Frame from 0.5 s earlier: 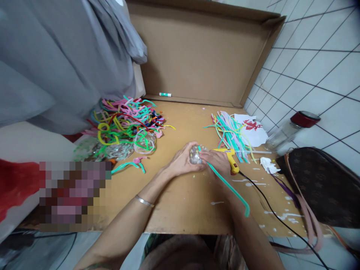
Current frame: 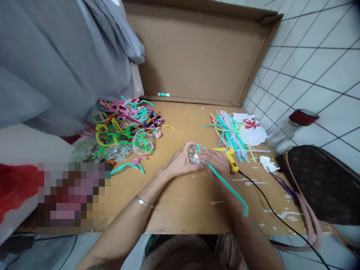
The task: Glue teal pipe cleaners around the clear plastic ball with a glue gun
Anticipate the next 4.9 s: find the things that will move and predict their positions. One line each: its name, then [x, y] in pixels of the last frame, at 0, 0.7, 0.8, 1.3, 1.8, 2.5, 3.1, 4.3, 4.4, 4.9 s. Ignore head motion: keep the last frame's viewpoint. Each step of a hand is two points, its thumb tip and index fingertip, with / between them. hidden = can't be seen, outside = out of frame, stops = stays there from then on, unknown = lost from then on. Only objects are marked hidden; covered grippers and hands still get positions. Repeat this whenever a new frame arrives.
teal pipe cleaner: [224, 181] [224, 182] [225, 182] [225, 183] [225, 182] [226, 183] [226, 183] [225, 182] [218, 183] [224, 174]
left hand: [203, 167]/[197, 147] [202, 167]/[199, 147] [202, 168]/[200, 148] [203, 168]/[197, 145] [203, 170]/[196, 141] [202, 168]/[197, 147] [203, 169]/[198, 146] [201, 176]/[201, 148] [200, 172]/[200, 148] [202, 169]/[197, 142]
right hand: [202, 158]/[197, 157] [203, 158]/[197, 158] [203, 158]/[197, 158] [202, 159]/[197, 157] [202, 160]/[196, 158] [202, 160]/[196, 157] [202, 160]/[197, 158] [203, 160]/[197, 157] [202, 161]/[197, 156] [193, 164]/[202, 138]

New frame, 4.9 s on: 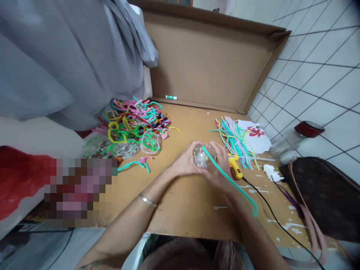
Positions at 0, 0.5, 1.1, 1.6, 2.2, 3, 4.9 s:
clear plastic ball: [201, 156] [211, 163] [214, 166] [213, 164] [213, 164] [204, 161] [199, 155]
teal pipe cleaner: [229, 179] [259, 176] [223, 202] [224, 204] [232, 205] [237, 171] [223, 172]
left hand: [207, 172]/[203, 146] [210, 180]/[215, 163] [212, 183]/[217, 164] [213, 183]/[218, 161] [212, 182]/[218, 158] [208, 175]/[207, 149] [205, 166]/[199, 145]
right hand: [199, 167]/[210, 142] [226, 183]/[224, 142] [209, 183]/[218, 143] [208, 178]/[218, 144] [209, 175]/[217, 144] [218, 161]/[212, 155] [228, 181]/[219, 176]

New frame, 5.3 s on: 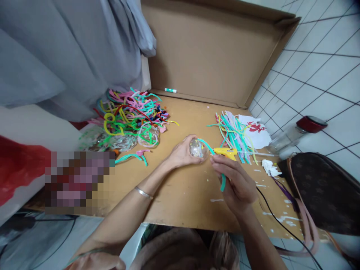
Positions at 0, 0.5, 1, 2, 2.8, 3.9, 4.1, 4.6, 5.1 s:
teal pipe cleaner: [217, 160] [212, 168] [224, 148] [221, 122] [233, 151] [234, 153] [234, 153] [234, 157] [235, 156]
yellow glue gun: [228, 153] [228, 153] [228, 153] [234, 144] [229, 144] stops
right hand: [219, 174]/[213, 166] [221, 186]/[211, 183] [225, 165]/[240, 139] [230, 150]/[240, 147] [225, 151]/[231, 149] [225, 151]/[231, 152] [225, 152]/[231, 153] [225, 152]/[230, 152] [225, 151]/[231, 155]

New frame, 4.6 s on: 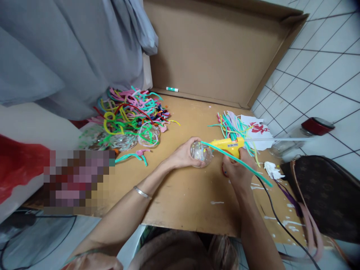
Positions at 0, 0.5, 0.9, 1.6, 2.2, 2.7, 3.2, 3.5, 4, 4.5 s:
clear plastic ball: [201, 153] [201, 152] [201, 152] [201, 152] [201, 153] [201, 153] [199, 150] [196, 147] [198, 151] [201, 152]
teal pipe cleaner: [236, 159] [237, 158] [238, 157] [237, 158] [237, 161] [238, 160] [234, 152] [230, 144] [235, 153] [234, 156]
yellow glue gun: [231, 146] [231, 145] [231, 146] [231, 146] [231, 146] [230, 146] [231, 149] [226, 153] [234, 157] [234, 157]
left hand: [204, 165]/[201, 142] [204, 165]/[202, 142] [205, 165]/[202, 142] [204, 165]/[201, 142] [205, 166]/[202, 142] [205, 166]/[202, 142] [203, 162]/[199, 139] [201, 158]/[195, 136] [203, 162]/[199, 140] [204, 164]/[201, 142]
right hand: [227, 154]/[232, 154] [226, 153]/[233, 157] [227, 154]/[234, 159] [226, 154]/[234, 159] [227, 153]/[234, 158] [226, 154]/[233, 158] [228, 154]/[232, 156] [226, 157]/[230, 159] [220, 152]/[222, 142] [214, 152]/[208, 149]

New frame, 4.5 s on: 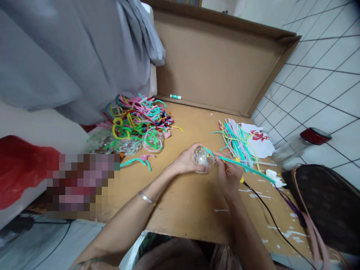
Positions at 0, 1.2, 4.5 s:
teal pipe cleaner: [237, 164] [234, 176] [225, 174]
right hand: [218, 159]/[211, 155] [215, 166]/[209, 163] [210, 165]/[202, 165]

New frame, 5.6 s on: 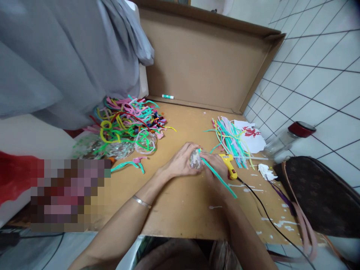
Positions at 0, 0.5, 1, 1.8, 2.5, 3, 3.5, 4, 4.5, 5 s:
clear plastic ball: [196, 160] [194, 153] [195, 155] [197, 159] stops
teal pipe cleaner: [217, 174] [191, 128] [207, 131] [215, 141] [216, 142] stops
yellow glue gun: [228, 163] [222, 159] [224, 159] [225, 149] stops
left hand: [199, 171]/[201, 149] [199, 160]/[190, 142] [199, 163]/[191, 143] [201, 170]/[198, 148] stops
right hand: [205, 162]/[199, 157] [220, 161]/[231, 161] [224, 162]/[233, 162] [223, 156]/[230, 159] [224, 157]/[230, 161] [225, 158]/[230, 162] [226, 158]/[231, 162] [226, 158]/[231, 162] [225, 158]/[231, 162] [222, 156]/[230, 161]

